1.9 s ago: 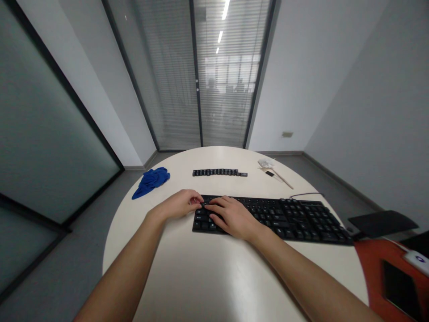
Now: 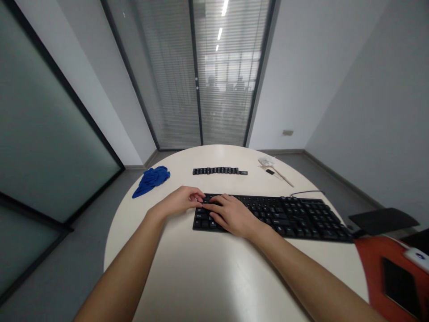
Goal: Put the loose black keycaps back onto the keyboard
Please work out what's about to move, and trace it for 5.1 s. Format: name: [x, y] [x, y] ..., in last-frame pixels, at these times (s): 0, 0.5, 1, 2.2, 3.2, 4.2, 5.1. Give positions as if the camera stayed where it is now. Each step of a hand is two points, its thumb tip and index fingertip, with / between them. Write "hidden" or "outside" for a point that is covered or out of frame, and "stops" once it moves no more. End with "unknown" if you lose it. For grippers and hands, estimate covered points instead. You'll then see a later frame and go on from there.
black keyboard: [265, 216] [265, 216] [265, 216] [263, 214] [239, 213] stops
wide black keycap: [243, 173] [243, 173] [243, 173] [243, 172] [256, 190] [255, 200] [255, 198]
left hand: [202, 204]/[205, 200] [201, 200]/[199, 195] [202, 202]/[205, 194] [240, 236]/[237, 200] [232, 221]/[230, 198] stops
right hand: [211, 215]/[202, 206] [212, 215]/[203, 206] [205, 226]/[201, 207] [246, 180]/[247, 172] [257, 191]/[253, 191] [253, 201]/[251, 200] [252, 201]/[251, 203]

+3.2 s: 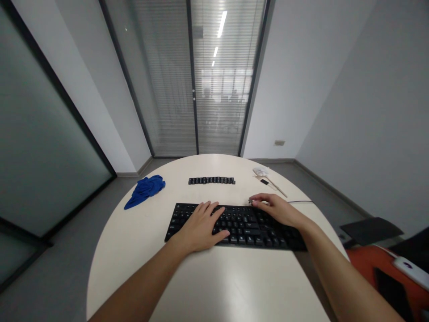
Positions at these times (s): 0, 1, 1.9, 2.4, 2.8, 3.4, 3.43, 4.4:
wide black keycap: [251, 201] [251, 211] [250, 209] [251, 212] [250, 212] hidden hidden hidden
small black keycap: [233, 182] [233, 182] [233, 182] [233, 182] [233, 182] [233, 182] [233, 182] [238, 191]
right hand: [253, 202]/[249, 201] [249, 212]/[247, 212] [248, 212]/[247, 214] [247, 214]/[247, 217] [248, 212]/[246, 213] [239, 188]/[239, 180] [238, 187]/[238, 180] [240, 193]/[239, 194]

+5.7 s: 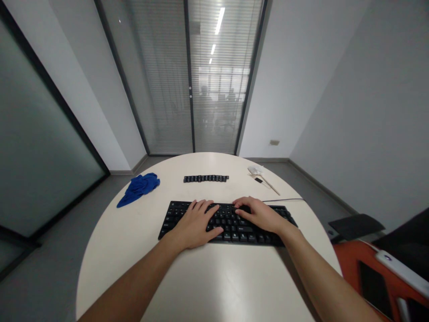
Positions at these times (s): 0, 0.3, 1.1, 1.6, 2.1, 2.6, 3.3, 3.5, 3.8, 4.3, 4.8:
small black keycap: [225, 180] [225, 180] [225, 180] [225, 180] [225, 180] [225, 180] [225, 182] [227, 187] [229, 197] [230, 206] [230, 208]
right hand: [237, 211]/[235, 210] [237, 211]/[234, 209] [242, 213]/[233, 213] [243, 213]/[231, 213] [243, 214]/[234, 215] [234, 196]/[230, 191] [227, 186]/[227, 181] [228, 189]/[228, 188] [231, 198]/[230, 199] [231, 210]/[231, 210] [230, 211]/[229, 211]

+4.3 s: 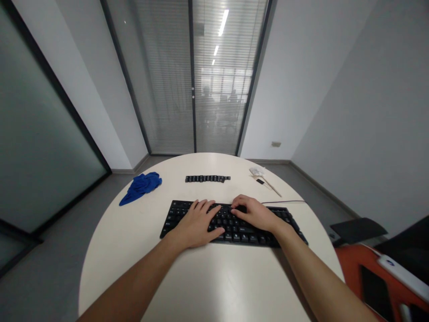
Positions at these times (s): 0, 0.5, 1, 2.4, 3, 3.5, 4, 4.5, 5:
small black keycap: [223, 181] [223, 181] [223, 181] [223, 181] [223, 182] [224, 189] [227, 206] stops
left hand: [223, 230]/[222, 208] [224, 232]/[231, 208] [229, 245]/[231, 211] [232, 247]/[228, 210] unknown
right hand: [233, 210]/[232, 210] [232, 212]/[230, 212] [232, 206]/[230, 204] [231, 196]/[230, 188] [223, 187]/[225, 179] [226, 192]/[226, 190] [228, 210]/[227, 208] stops

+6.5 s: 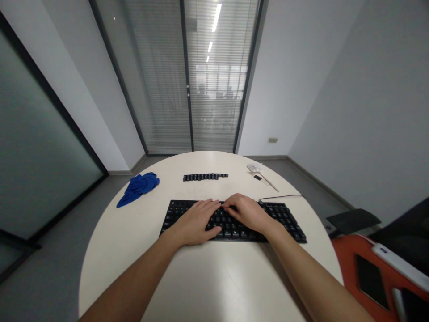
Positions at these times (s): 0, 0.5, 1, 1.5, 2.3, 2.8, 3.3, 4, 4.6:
black keyboard: [230, 219] [230, 219] [230, 219] [231, 220] [239, 221] stops
small black keycap: [217, 178] [217, 178] [217, 178] [217, 178] [218, 178] [219, 182] [227, 196] [228, 205] [226, 206]
left hand: [219, 229]/[224, 206] [220, 242]/[225, 211] [220, 241]/[224, 211] [220, 230]/[219, 203] [218, 226]/[217, 203] stops
right hand: [227, 209]/[222, 209] [225, 203]/[224, 203] [222, 204]/[224, 203] [227, 203]/[225, 203] [222, 189]/[221, 177] [221, 186]/[219, 181] [229, 196]/[227, 195] [227, 207]/[226, 208] [227, 208]/[225, 207]

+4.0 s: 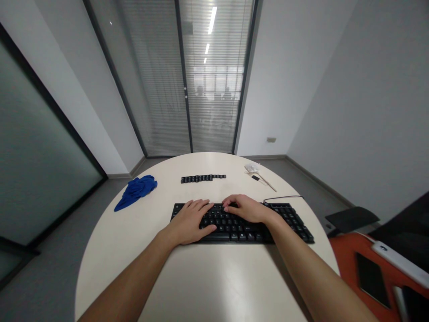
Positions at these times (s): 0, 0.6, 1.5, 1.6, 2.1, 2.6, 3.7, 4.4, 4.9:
right hand: [225, 208]/[223, 209] [224, 209]/[222, 208] [224, 208]/[223, 210] [223, 207]/[224, 209] [222, 207]/[222, 205] [223, 209]/[222, 205] [213, 192]/[214, 178] [210, 191]/[214, 177] [210, 191]/[213, 182]

